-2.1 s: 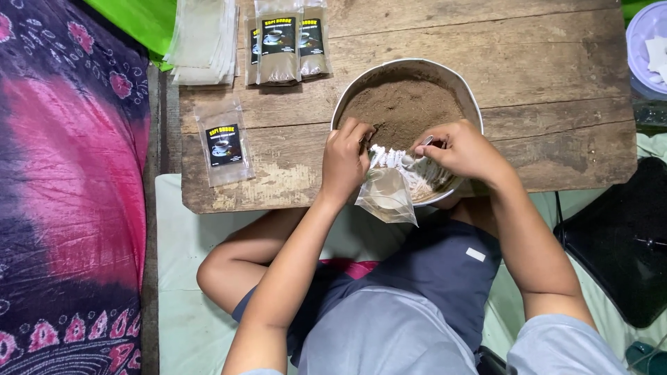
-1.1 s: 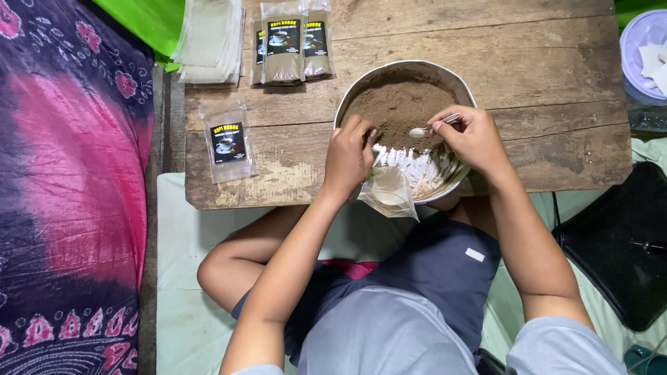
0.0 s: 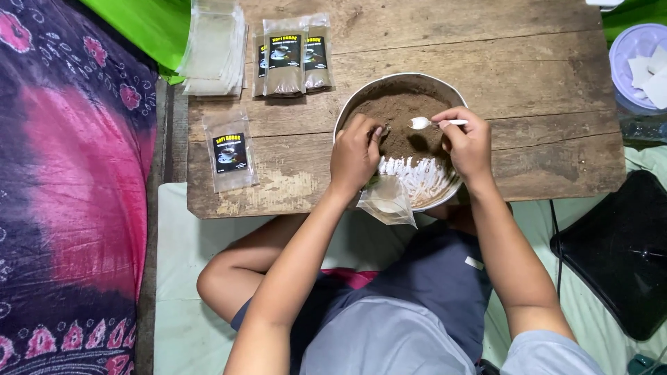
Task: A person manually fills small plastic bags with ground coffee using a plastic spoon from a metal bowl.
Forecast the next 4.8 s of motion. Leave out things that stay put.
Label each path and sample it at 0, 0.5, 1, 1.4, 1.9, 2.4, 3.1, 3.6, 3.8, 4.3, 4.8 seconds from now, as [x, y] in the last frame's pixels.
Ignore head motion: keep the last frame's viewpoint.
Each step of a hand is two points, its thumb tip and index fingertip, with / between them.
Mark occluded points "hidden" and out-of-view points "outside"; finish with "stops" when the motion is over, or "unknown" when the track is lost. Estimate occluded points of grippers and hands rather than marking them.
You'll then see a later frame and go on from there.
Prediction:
white plastic spoon: [437, 123] [442, 152] [459, 203] [445, 219] [430, 217] [416, 216] [470, 140] [412, 121] [417, 120] [422, 110] [420, 113]
small metal spoon: [380, 132] [357, 155] [350, 197] [354, 203] [356, 204] [361, 210] [362, 137] [373, 122] [378, 127] stops
left hand: [378, 129]/[385, 130] [354, 152]/[363, 150] [349, 198]/[359, 195] [354, 204]/[364, 202] [355, 204]/[365, 202] [361, 210]/[370, 208] [361, 138]/[369, 136] [373, 126]/[377, 122] [378, 134]/[386, 123] [371, 148]/[382, 128] [380, 133]/[386, 131]
right hand: [445, 125]/[435, 121] [456, 152]/[444, 147] [475, 208]/[462, 199] [457, 223]/[445, 214] [441, 219]/[432, 215] [424, 228]/[414, 224] [480, 143]/[470, 139] [414, 118]/[411, 120] [418, 115]/[416, 120] [425, 107]/[419, 109] [421, 112]/[414, 112]

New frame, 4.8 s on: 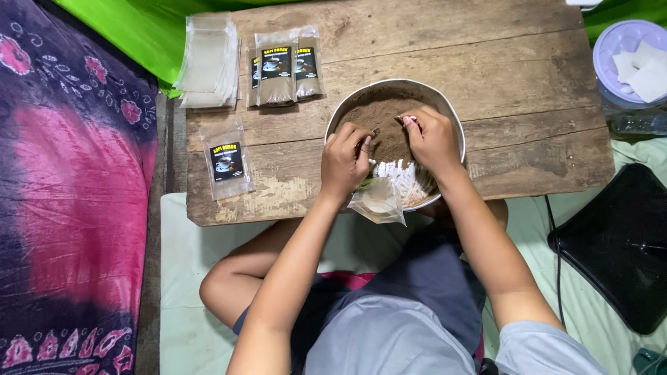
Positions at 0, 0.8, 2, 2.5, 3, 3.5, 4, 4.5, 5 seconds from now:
left hand: [368, 140]/[374, 138] [365, 142]/[369, 138] [365, 156]/[371, 150] [368, 156]/[370, 147] [365, 158]/[370, 147] [369, 159]/[375, 145] [377, 163]/[382, 160] [378, 167]/[382, 162] [375, 168]/[382, 155]

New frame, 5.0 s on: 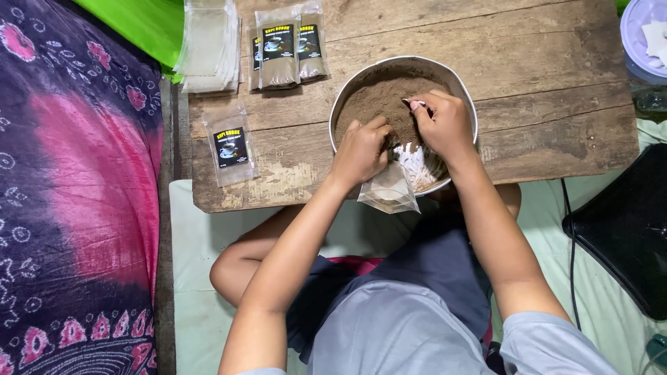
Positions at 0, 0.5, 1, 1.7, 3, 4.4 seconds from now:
white plastic spoon: [413, 102] [414, 102] [422, 95] [425, 108] [438, 154] [408, 222]
small metal spoon: hidden hidden hidden [373, 124] [320, 178] [339, 227]
left hand: [382, 152]/[389, 139] [378, 149]/[388, 134] [379, 143]/[388, 136] [375, 123]/[373, 123] [320, 175]/[331, 169] [337, 225]/[350, 219]
right hand: [415, 105]/[409, 105] [415, 105]/[410, 104] [426, 93]/[417, 92] [433, 103]/[424, 106] [457, 146]/[443, 144] [417, 235]/[408, 229]

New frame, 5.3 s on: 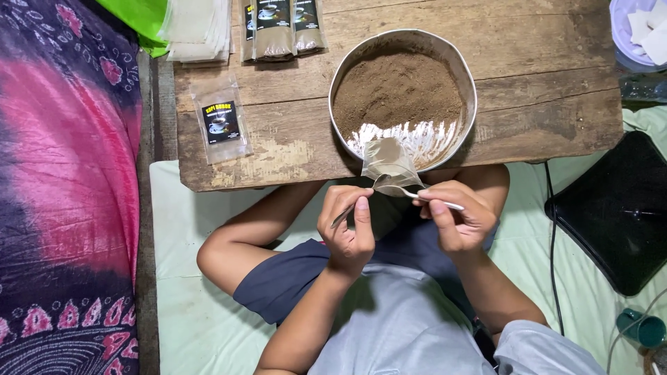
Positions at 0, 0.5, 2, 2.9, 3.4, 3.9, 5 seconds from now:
white plastic spoon: [415, 196] [448, 182] [422, 64] [424, 62] [424, 63] [423, 65] [420, 68]
left hand: [359, 196]/[374, 193] [353, 194]/[368, 191] [369, 121]/[377, 102] [370, 122]/[378, 107] [368, 120]/[380, 91] [370, 127]/[379, 102] [368, 129]/[375, 104]
right hand: [432, 198]/[421, 196] [464, 186]/[451, 181] [429, 57]/[421, 61] [431, 55]/[422, 59] [431, 58]/[424, 60] [431, 58]/[421, 62] [428, 62]/[418, 66]

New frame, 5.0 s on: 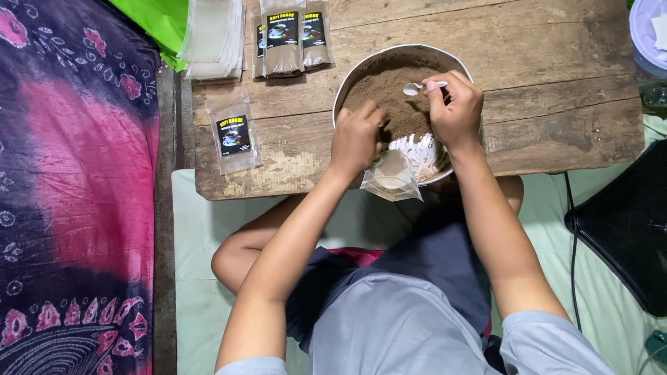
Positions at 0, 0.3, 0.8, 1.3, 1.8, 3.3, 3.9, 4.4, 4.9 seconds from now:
white plastic spoon: [424, 86] [424, 87] [422, 86] [424, 86] [428, 90] [422, 98] [434, 101] [445, 163] [438, 182]
small metal spoon: hidden hidden hidden hidden hidden [376, 119] [334, 132] [321, 198] [337, 216]
left hand: [376, 145]/[382, 121] [375, 146]/[383, 119] [376, 136]/[384, 113] [374, 138]/[384, 111] [377, 125]/[380, 113] [380, 115]/[379, 114] [333, 133]/[345, 124] [316, 198]/[334, 182] [331, 212]/[350, 201]
right hand: [432, 81]/[423, 85] [429, 81]/[422, 85] [429, 81]/[422, 85] [430, 80]/[423, 84] [434, 81]/[427, 87] [431, 92]/[421, 98] [445, 94]/[437, 94] [463, 154]/[452, 155] [455, 176]/[446, 175]

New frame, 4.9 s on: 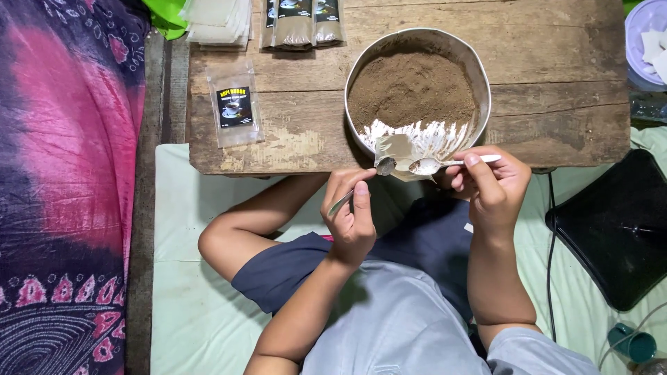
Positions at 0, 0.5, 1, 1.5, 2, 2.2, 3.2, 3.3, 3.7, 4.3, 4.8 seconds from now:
white plastic spoon: [453, 162] [444, 172] [428, 174] [435, 182] [450, 178] [446, 171] [458, 68] [439, 60] [424, 71] [430, 64] [436, 67]
small metal spoon: [363, 184] [378, 180] [380, 184] [381, 183] [382, 183] [383, 183] [379, 86] [386, 79] [389, 78] hidden hidden
left hand: [357, 180]/[377, 169] [373, 184]/[389, 176] [378, 185]/[391, 176] [380, 184]/[394, 177] [381, 183]/[395, 179] [381, 183]/[396, 178] [379, 89]/[389, 80] [389, 79]/[396, 73] [393, 72]/[392, 76] [392, 99]/[393, 94] [389, 104]/[395, 94]
right hand: [471, 156]/[461, 156] [458, 165]/[448, 168] [436, 177]/[430, 179] [444, 183]/[436, 182] [460, 178]/[451, 178] [458, 172]/[449, 173] [470, 62]/[459, 60] [449, 53]/[439, 52] [426, 70]/[420, 70] [432, 62]/[424, 63] [440, 63]/[434, 67]

